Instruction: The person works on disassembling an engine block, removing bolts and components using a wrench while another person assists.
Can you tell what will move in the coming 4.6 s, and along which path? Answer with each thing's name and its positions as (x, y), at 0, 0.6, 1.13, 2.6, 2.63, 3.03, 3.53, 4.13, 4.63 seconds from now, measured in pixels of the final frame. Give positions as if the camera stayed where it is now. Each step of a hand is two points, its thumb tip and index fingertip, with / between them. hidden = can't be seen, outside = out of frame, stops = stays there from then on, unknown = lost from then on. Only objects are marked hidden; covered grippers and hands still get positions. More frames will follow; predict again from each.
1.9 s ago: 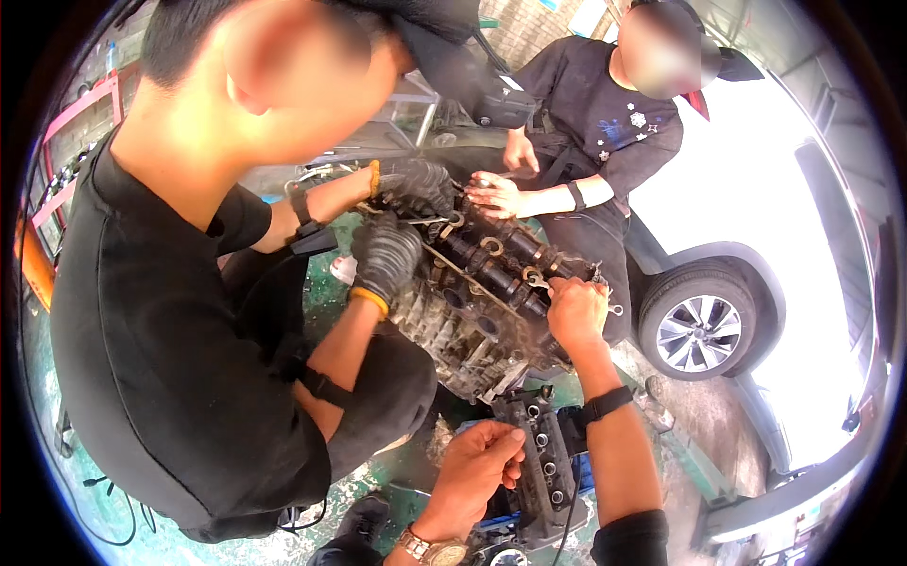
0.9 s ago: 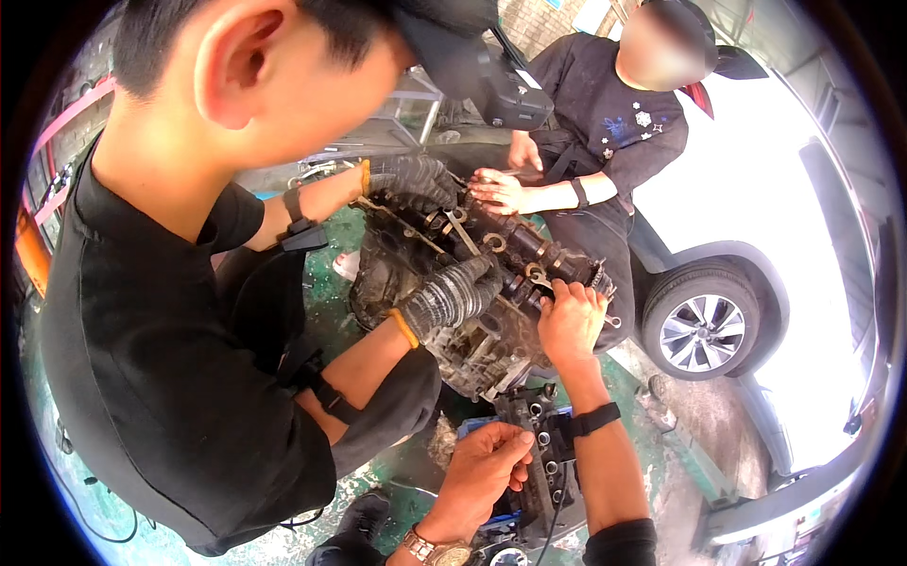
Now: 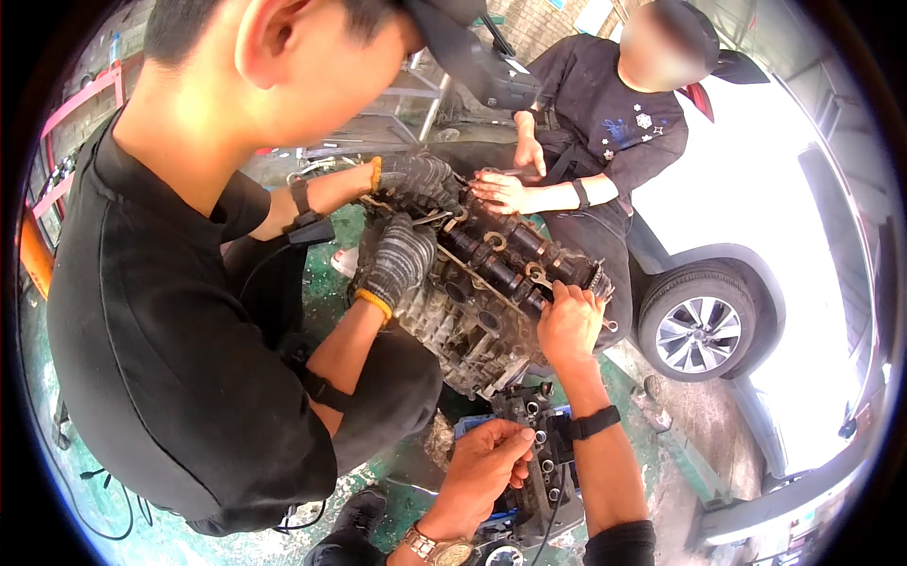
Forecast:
right hand: (553, 301)/(555, 294) (548, 311)/(553, 301) (560, 306)/(559, 297) (548, 326)/(565, 306) stops

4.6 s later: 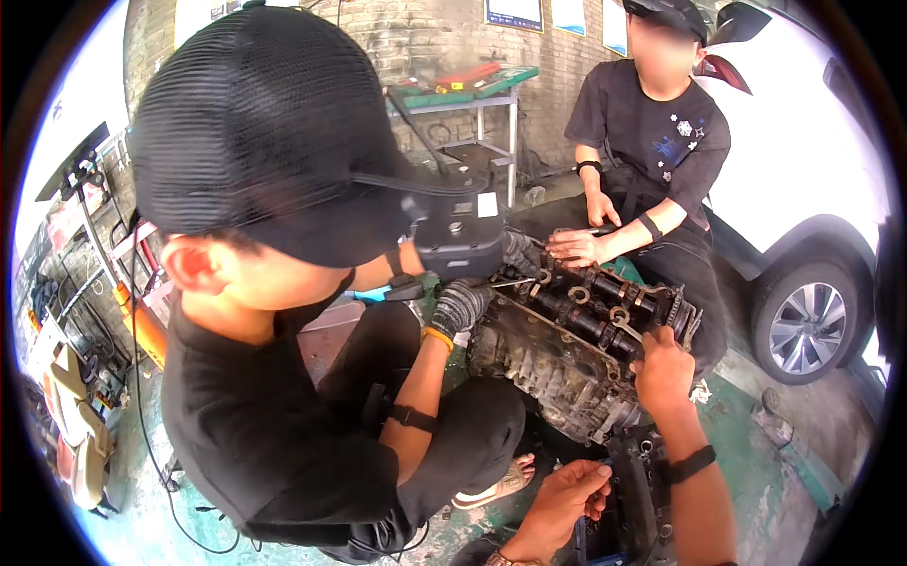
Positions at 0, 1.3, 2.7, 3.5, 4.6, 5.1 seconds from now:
left hand: (607, 463)/(607, 472) (611, 466)/(612, 476) (608, 468)/(611, 477) (609, 446)/(610, 458) (627, 471)/(621, 491) (621, 474)/(621, 481)

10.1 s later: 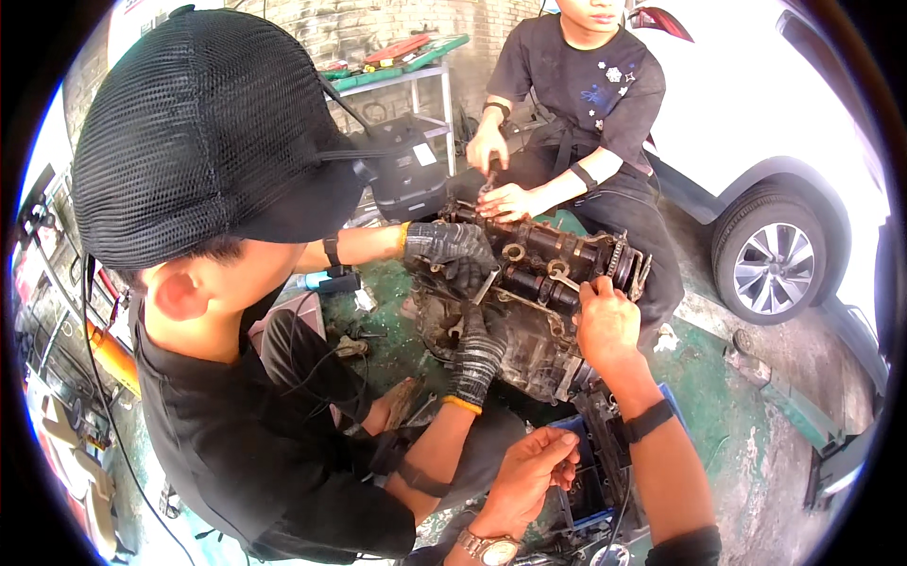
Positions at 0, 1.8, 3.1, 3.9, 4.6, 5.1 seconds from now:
left hand: (570, 430)/(573, 441) (567, 428)/(568, 438) (562, 428)/(567, 437) (565, 425)/(570, 435) (559, 421)/(564, 431) (549, 413)/(557, 424)
right hand: (585, 314)/(589, 299) (587, 311)/(590, 298) (587, 313)/(589, 299) (596, 303)/(594, 299) (608, 285)/(603, 278) (607, 283)/(600, 279)

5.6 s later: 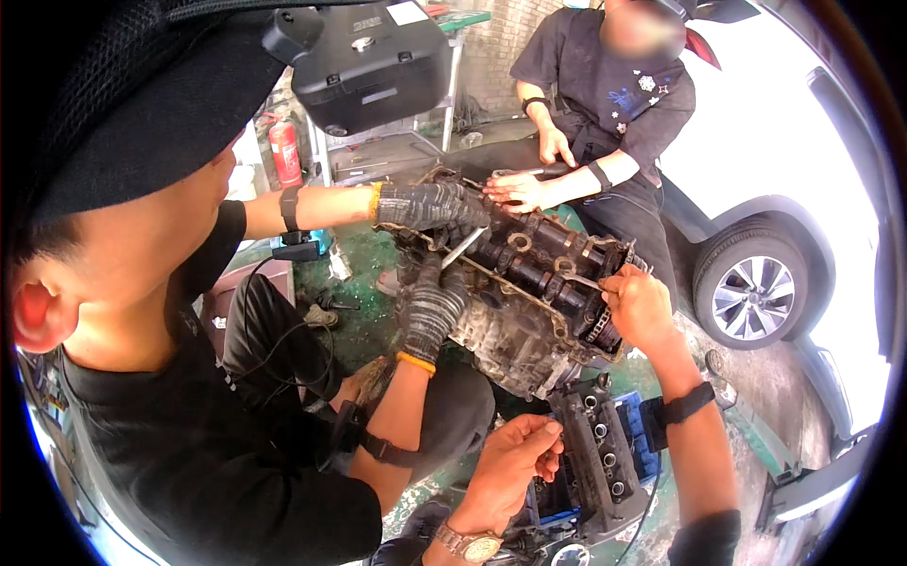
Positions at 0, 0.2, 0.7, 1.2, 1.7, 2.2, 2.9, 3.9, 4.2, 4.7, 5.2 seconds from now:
small silver combination wrench: (597, 286) (600, 281) (600, 274) (595, 267) (591, 262) (586, 263) (589, 267) (576, 283) stops
right hand: (611, 291)/(608, 286) (616, 285)/(612, 276) (615, 277)/(607, 269) (614, 264)/(603, 260) (609, 258)/(602, 257) (604, 265)/(587, 258) (607, 269)/(592, 263) (587, 296)/(584, 290) (585, 290)/(586, 288) (579, 289)/(579, 289) (578, 299)/(581, 296)

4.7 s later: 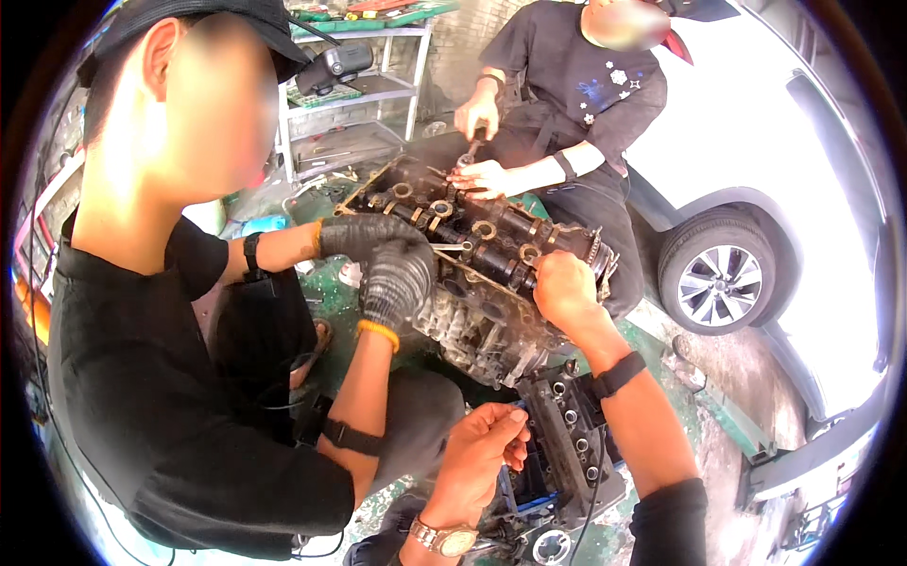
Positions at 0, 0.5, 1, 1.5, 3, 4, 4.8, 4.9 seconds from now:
small silver combination wrench: (537, 265) (540, 267) (547, 276) (549, 284) (592, 471) (606, 490) (601, 489) (610, 486)
handful of dark engine bolts: hidden hidden hidden hidden (544, 458) (594, 505) (591, 506) (587, 508)
right hand: (545, 277)/(545, 276) (545, 286)/(547, 284) (546, 302)/(554, 291) (568, 319)/(563, 293) (585, 484)/(583, 480) (601, 511)/(595, 507) (595, 510)/(589, 507) (601, 505)/(595, 507)

